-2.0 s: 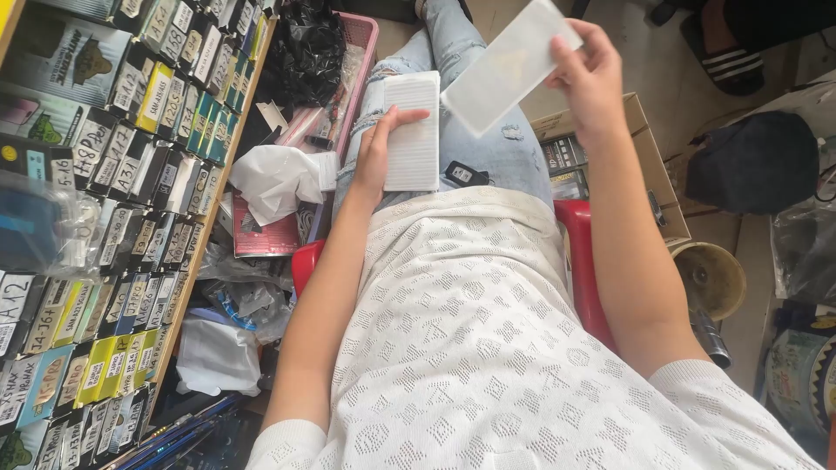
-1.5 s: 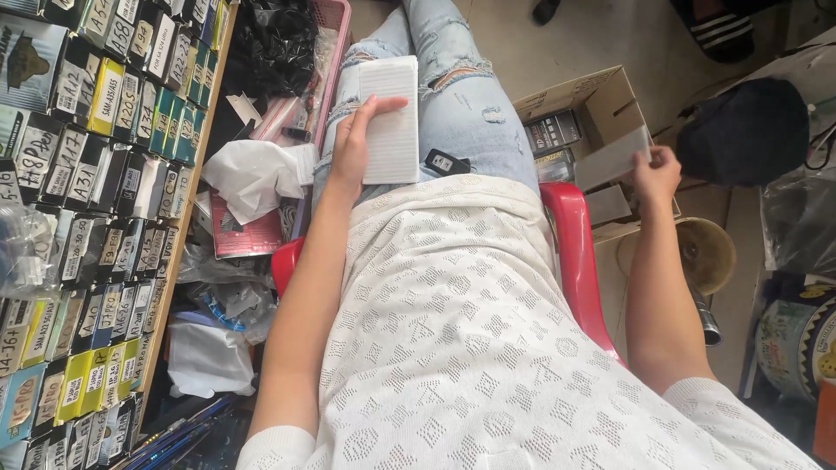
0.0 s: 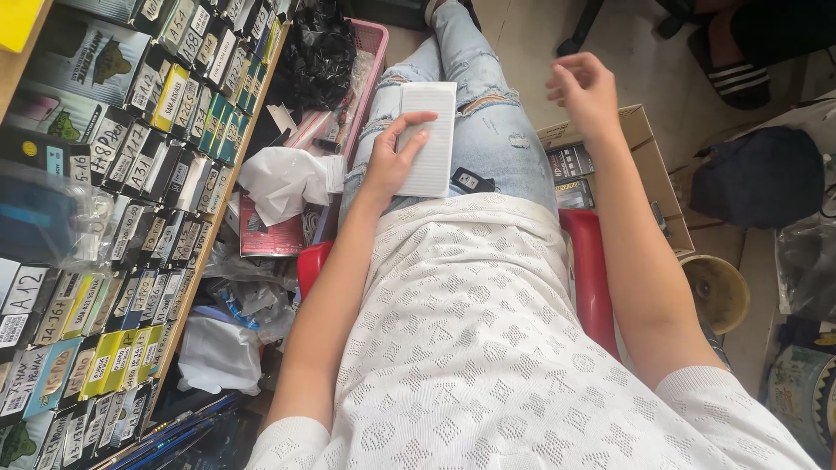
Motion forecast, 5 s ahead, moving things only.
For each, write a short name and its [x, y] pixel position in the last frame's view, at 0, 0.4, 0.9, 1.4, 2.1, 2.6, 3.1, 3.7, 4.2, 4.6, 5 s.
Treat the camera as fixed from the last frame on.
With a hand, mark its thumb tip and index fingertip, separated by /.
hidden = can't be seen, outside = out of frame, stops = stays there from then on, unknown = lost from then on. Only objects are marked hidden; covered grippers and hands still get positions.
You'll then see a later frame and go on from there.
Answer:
stack of white sleeves: [426, 138] [410, 122] [415, 110] [419, 108] [422, 109] [426, 114] [424, 116] [411, 110] [418, 119] [415, 112] hidden
white protective sleeve: [426, 138] [436, 144] [445, 141] [448, 146] [452, 149] [458, 148] [454, 145] [443, 131] [441, 162] [436, 163] [425, 161]
black screen protector with gold logo: hidden hidden hidden hidden hidden [495, 90] [490, 87] [538, 37] [476, 94] [468, 95] [448, 85]
left hand: [427, 135]/[437, 123] [437, 140]/[432, 116] [439, 143]/[435, 120] [448, 151]/[439, 121] [455, 158]/[446, 125] [451, 159]/[447, 141] [445, 150]/[443, 142] [436, 131]/[434, 130] [443, 133]/[448, 140] [431, 132]/[439, 136] [415, 124]/[424, 135]
right hand: [541, 72]/[538, 74] [455, 100]/[457, 91] [480, 80]/[478, 100] [477, 84]/[469, 97] [474, 98]/[477, 108] [512, 61]/[502, 80] [505, 68]/[495, 76] [554, 38]/[551, 69] [482, 81]/[482, 103] [478, 86]/[514, 22] [442, 127]/[425, 97]

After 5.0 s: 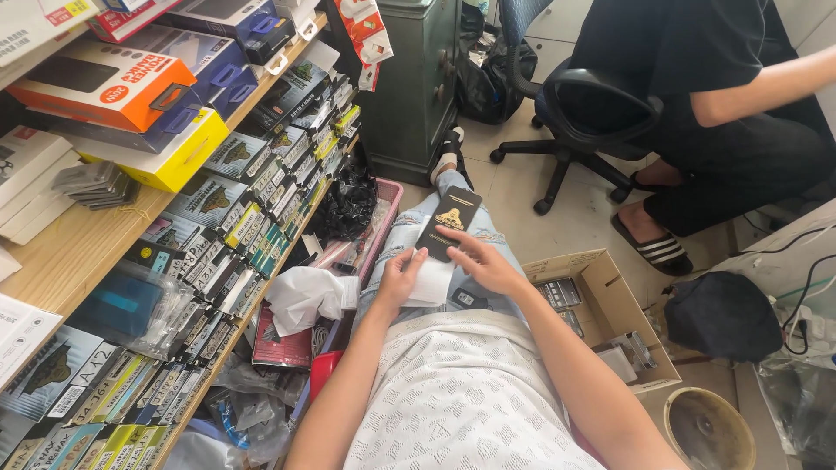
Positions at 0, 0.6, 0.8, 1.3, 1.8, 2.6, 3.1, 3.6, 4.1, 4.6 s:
black screen protector with gold logo: [449, 223] [454, 224] [459, 230] [456, 226] [460, 230] [463, 235] [458, 229] stops
right hand: [445, 252]/[432, 230] [473, 224]/[472, 198] [473, 226]/[474, 196] [447, 248]/[434, 231] [461, 233]/[459, 204] [472, 223]/[478, 194] [438, 267]/[425, 242] [462, 232]/[462, 201] [440, 257]/[427, 233] [468, 228]/[467, 200]

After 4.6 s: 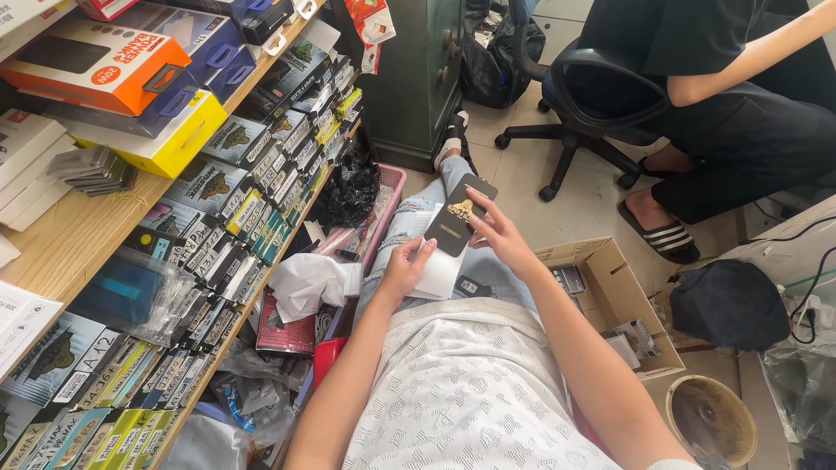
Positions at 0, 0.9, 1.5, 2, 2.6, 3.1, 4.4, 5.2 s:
black screen protector with gold logo: [461, 214] [454, 208] [454, 209] [442, 201] [464, 218] [456, 209] [464, 218] [466, 214]
left hand: [438, 240]/[444, 245] [426, 238]/[431, 248] [430, 236]/[434, 249] [422, 233]/[425, 249] [432, 245]/[436, 246] [424, 240]/[429, 247] [433, 245]/[437, 245] [432, 236]/[443, 241]
right hand: [473, 215]/[472, 187] [454, 234]/[441, 217] [461, 227]/[455, 201] [450, 247]/[433, 241] [477, 213]/[482, 181] [444, 247]/[430, 228] [475, 215]/[477, 186] [472, 213]/[471, 211]

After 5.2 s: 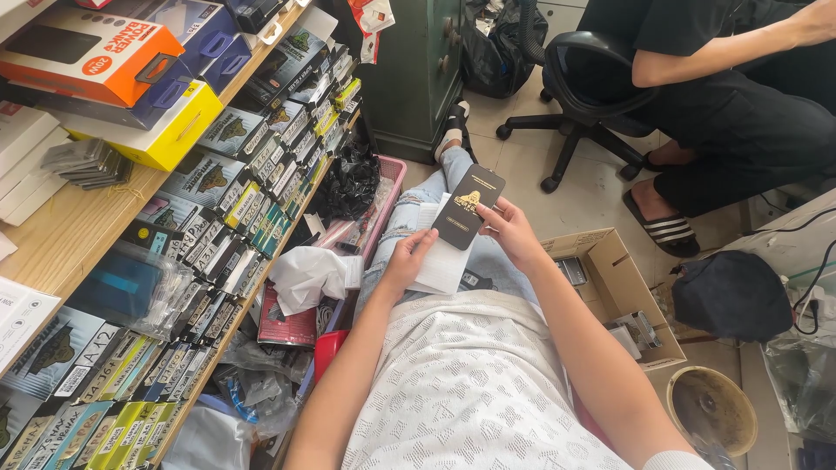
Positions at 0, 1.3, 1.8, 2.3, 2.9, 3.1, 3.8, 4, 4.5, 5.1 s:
stack of white sleeves: hidden [427, 217] [424, 217] [429, 221] [427, 219] [426, 219] [422, 219] [421, 219] [433, 248] [436, 244]
white protective sleeve: [443, 261] [441, 259] [442, 259] [445, 251] [445, 249] [444, 250] [443, 246] [444, 247] [540, 210] [609, 343]
black screen protector with gold logo: [468, 205] [491, 180] [474, 194] [479, 195] [470, 199] [469, 200] hidden hidden hidden hidden
right hand: [473, 205]/[473, 202] [499, 189]/[498, 181] [488, 197]/[481, 189] [492, 195]/[485, 195] [473, 209]/[471, 196] [476, 210]/[490, 175] [461, 227]/[458, 205] [463, 226]/[461, 208] [583, 203]/[583, 200] [621, 339]/[628, 336]

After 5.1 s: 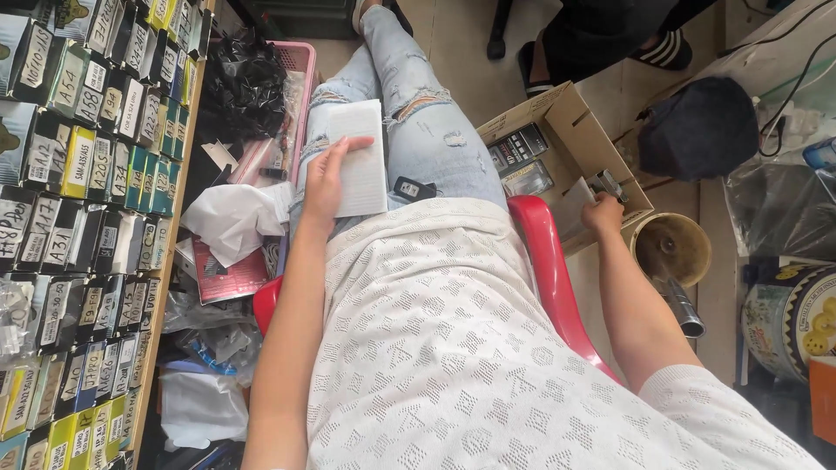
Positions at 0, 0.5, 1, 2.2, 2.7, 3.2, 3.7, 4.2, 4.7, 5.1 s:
stack of white sleeves: [357, 158] [355, 158] [351, 156] [348, 133] [350, 131] [344, 127] [345, 128] [344, 161] [350, 167] [350, 167]
white protective sleeve: [575, 209] [570, 209] hidden [586, 232] stops
white protective sleeve: hidden hidden [351, 156] [386, 158] [387, 159] [381, 155] [381, 152] [363, 144] [368, 157] [369, 173]
black screen protector with gold logo: hidden hidden hidden hidden [409, 92] [410, 75] [431, 70] [432, 65] [413, 84] [392, 103]
left hand: [344, 140]/[372, 140] [345, 141]/[372, 139] [356, 156]/[359, 130] [381, 166]/[377, 148] [381, 170]/[377, 154] [376, 162]/[372, 151] [373, 159]/[371, 148] [359, 148]/[362, 143] stops
right hand: [586, 204]/[594, 199] [584, 220]/[590, 215] [497, 105]/[504, 94] [404, 99]/[404, 109] [420, 79]/[417, 91] [409, 78]/[411, 91] [439, 62]/[442, 77] [436, 56]/[438, 71] [415, 77]/[411, 83] [391, 97]/[394, 103]

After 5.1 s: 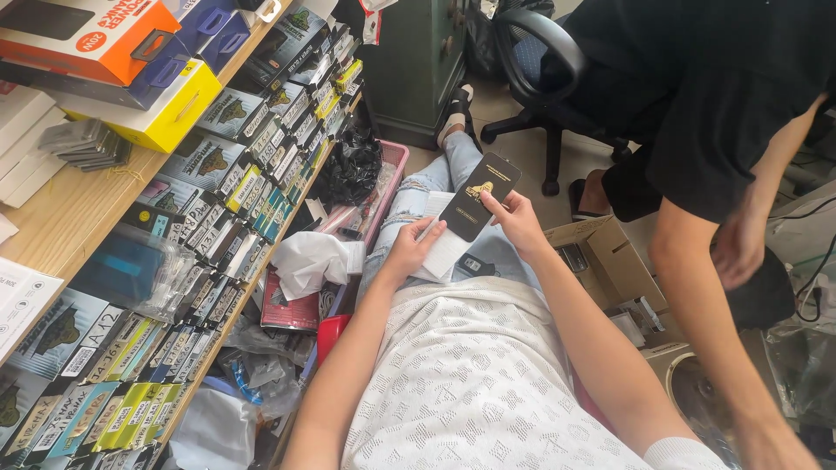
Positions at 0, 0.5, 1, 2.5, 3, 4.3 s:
black screen protector with gold logo: [479, 196] [474, 196] [463, 184] [474, 195] stops
right hand: [481, 191]/[479, 196] [482, 192]/[513, 152] [450, 229]/[434, 209] [468, 206]/[458, 188] [475, 199]/[471, 175] [465, 211]/[460, 184]

